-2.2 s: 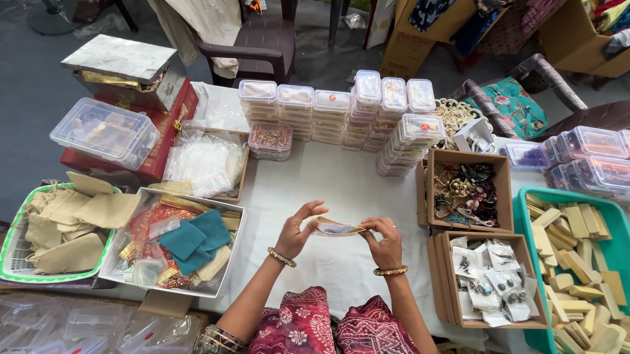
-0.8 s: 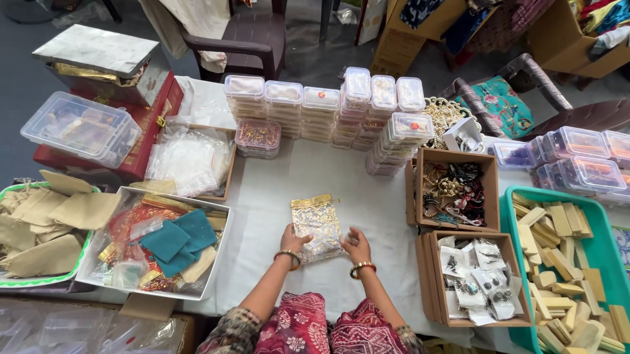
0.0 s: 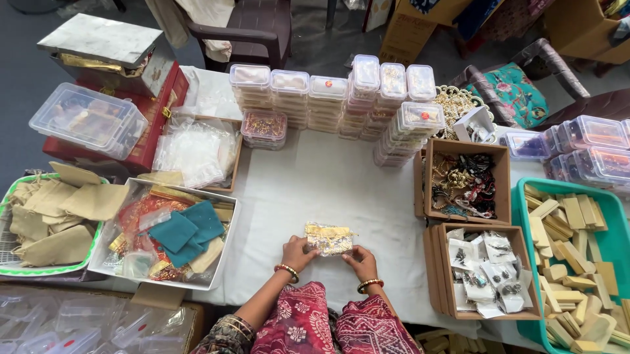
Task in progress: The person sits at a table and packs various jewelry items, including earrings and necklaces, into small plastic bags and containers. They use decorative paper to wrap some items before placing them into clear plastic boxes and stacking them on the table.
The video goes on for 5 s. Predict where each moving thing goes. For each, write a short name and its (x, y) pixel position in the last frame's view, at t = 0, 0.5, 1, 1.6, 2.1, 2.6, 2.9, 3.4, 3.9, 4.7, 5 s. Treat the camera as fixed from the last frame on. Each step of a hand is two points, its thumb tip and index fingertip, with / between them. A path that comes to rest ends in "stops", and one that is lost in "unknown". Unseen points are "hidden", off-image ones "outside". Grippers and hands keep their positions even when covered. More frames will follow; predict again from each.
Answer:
gold and silver patterned pouch: (329, 240) (332, 235) (336, 240) (328, 238) (326, 234) (326, 241) (335, 242) (333, 254) (330, 244) (288, 248) (275, 257)
left hand: (320, 252)/(310, 248) (312, 238)/(308, 224) (317, 236)/(324, 232) (314, 243)/(317, 240) (312, 229)/(310, 224) (313, 242)/(298, 221) (315, 241)/(308, 225) (316, 264)/(319, 263) (325, 247)/(324, 244) (281, 259)/(282, 242) (267, 258)/(263, 255)
right hand: (343, 256)/(346, 252) (346, 245)/(354, 239) (345, 243)/(357, 224) (333, 253)/(341, 228) (341, 239)/(343, 235) (333, 241)/(336, 235) (323, 256)/(324, 244) (332, 273)/(327, 265) (333, 243)/(332, 237) (292, 257)/(294, 236) (274, 265)/(274, 249)

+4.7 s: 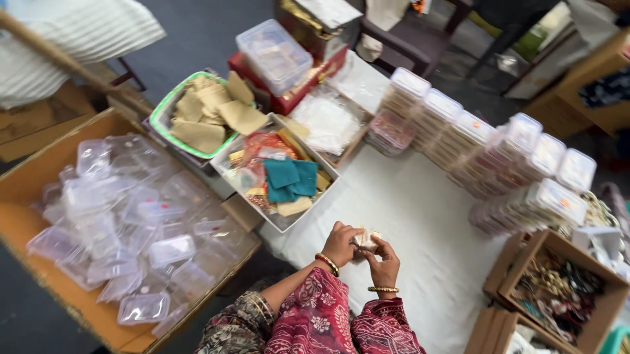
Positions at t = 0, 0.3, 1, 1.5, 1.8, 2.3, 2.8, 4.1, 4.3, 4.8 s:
gold and silver patterned pouch: (364, 241) (349, 242) (365, 231) (365, 236) (374, 237) (432, 262) (376, 251) (379, 260) (383, 257) hidden
clear plastic box with red sticker: (213, 230) (213, 230) (213, 230) (212, 217) (174, 176) (375, 251) (372, 261) (379, 266) stops
left hand: (354, 247)/(364, 233) (342, 238)/(339, 234) (233, 219)/(234, 218) (211, 221)/(216, 216) (187, 196)/(183, 192) (367, 255)/(370, 258) (366, 272)/(370, 265) (371, 271)/(376, 247) (373, 265)/(382, 245) (378, 250)/(386, 237)
right hand: (363, 251)/(373, 235) (343, 248)/(352, 234) (365, 232)/(368, 225) (364, 238)/(368, 230) (372, 238)/(376, 232) (430, 266)/(446, 266) (382, 252)/(388, 242) (397, 271)/(389, 259) (410, 275)/(410, 261) (393, 272)/(411, 262)

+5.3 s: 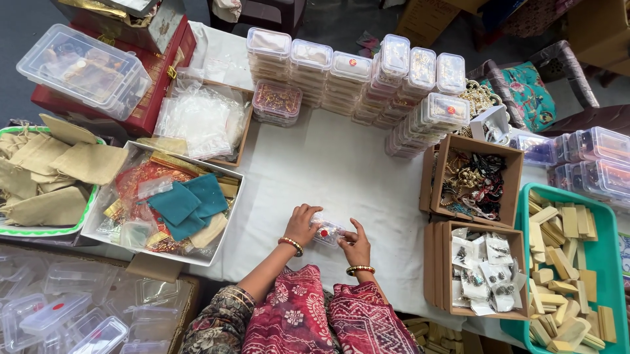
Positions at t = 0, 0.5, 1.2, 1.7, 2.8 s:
right hand: (338, 240)/(351, 218) (352, 236)/(355, 212) (338, 235)/(344, 222) (332, 244)/(341, 220) (333, 247)/(340, 224)

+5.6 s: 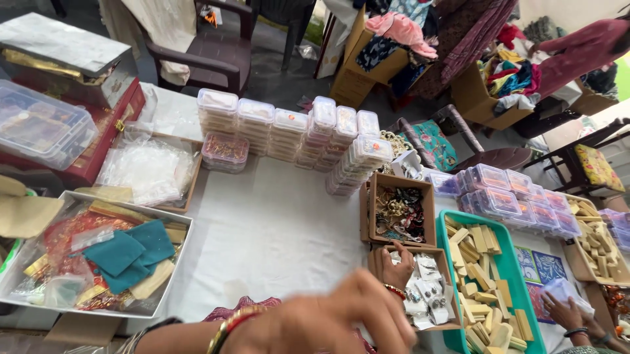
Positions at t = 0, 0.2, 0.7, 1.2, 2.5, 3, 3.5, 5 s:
black cord necklace with silver pendant: hidden hidden hidden hidden (390, 272) (349, 301) (337, 289) (335, 291)
left hand: outside (359, 305)/(381, 315) outside outside/(360, 350) (369, 284)/(366, 274) (354, 290)/(354, 279) (328, 291)/(328, 271) (325, 288)/(322, 269)
right hand: (385, 251)/(394, 243) (405, 265)/(409, 258) (423, 287)/(427, 281) (406, 246)/(406, 241) (399, 264)/(403, 265) (355, 293)/(348, 276) (353, 278)/(355, 279) (333, 299)/(333, 290)

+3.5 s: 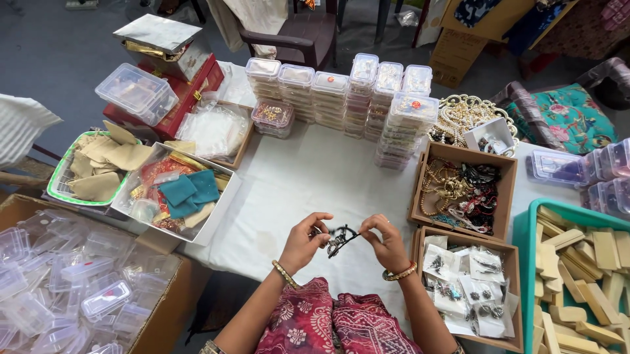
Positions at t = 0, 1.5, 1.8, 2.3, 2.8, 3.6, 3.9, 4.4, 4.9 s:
black cord necklace with silver pendant: (340, 239) (336, 239) (343, 252) (340, 263) (346, 266) (323, 231) (319, 234) (335, 251) (332, 244)
left hand: (329, 238)/(332, 219) (325, 235)/(326, 216) (332, 245)/(334, 222) (334, 257)/(334, 226) (336, 262)/(351, 247) (313, 229)/(317, 208) (306, 226)/(309, 210) (330, 243)/(336, 234) (329, 246)/(330, 227)
right hand: (361, 233)/(363, 234) (346, 253)/(347, 245) (345, 254)/(338, 234) (359, 234)/(354, 230) (354, 233)/(351, 229) (338, 259)/(331, 249) (349, 253)/(346, 247) (348, 232)/(343, 225) (336, 248)/(335, 230)

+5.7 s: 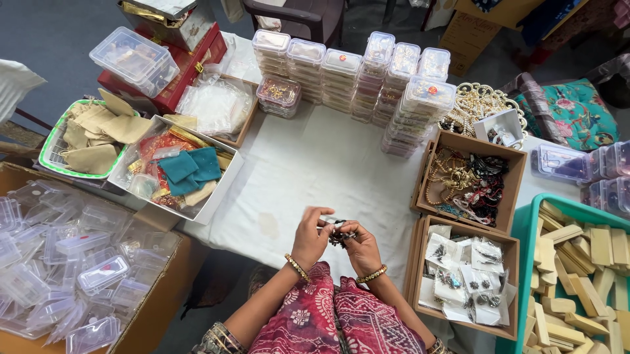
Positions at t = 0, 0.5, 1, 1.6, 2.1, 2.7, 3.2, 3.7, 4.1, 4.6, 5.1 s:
black cord necklace with silver pendant: (338, 235) (340, 239) (341, 241) (339, 236) (334, 229) (338, 240) (338, 235) (348, 219) (343, 212) (336, 212) (325, 205)
left hand: (330, 224)/(329, 212) (337, 244)/(344, 221) (339, 239)/(336, 208) (328, 226)/(320, 205) (330, 227)/(335, 227) (341, 228)/(340, 231) (334, 225)/(336, 221) (338, 232)/(343, 222) (339, 212)/(341, 207) (332, 206)/(333, 201) (316, 202)/(318, 194)
right hand: (342, 238)/(343, 230) (349, 235)/(346, 216) (338, 246)/(339, 221) (348, 232)/(346, 215) (347, 231)/(360, 207) (346, 228)/(340, 220) (343, 227)/(333, 222) (353, 214)/(347, 207) (341, 213)/(339, 209) (345, 201)/(337, 193) (327, 202)/(321, 198)

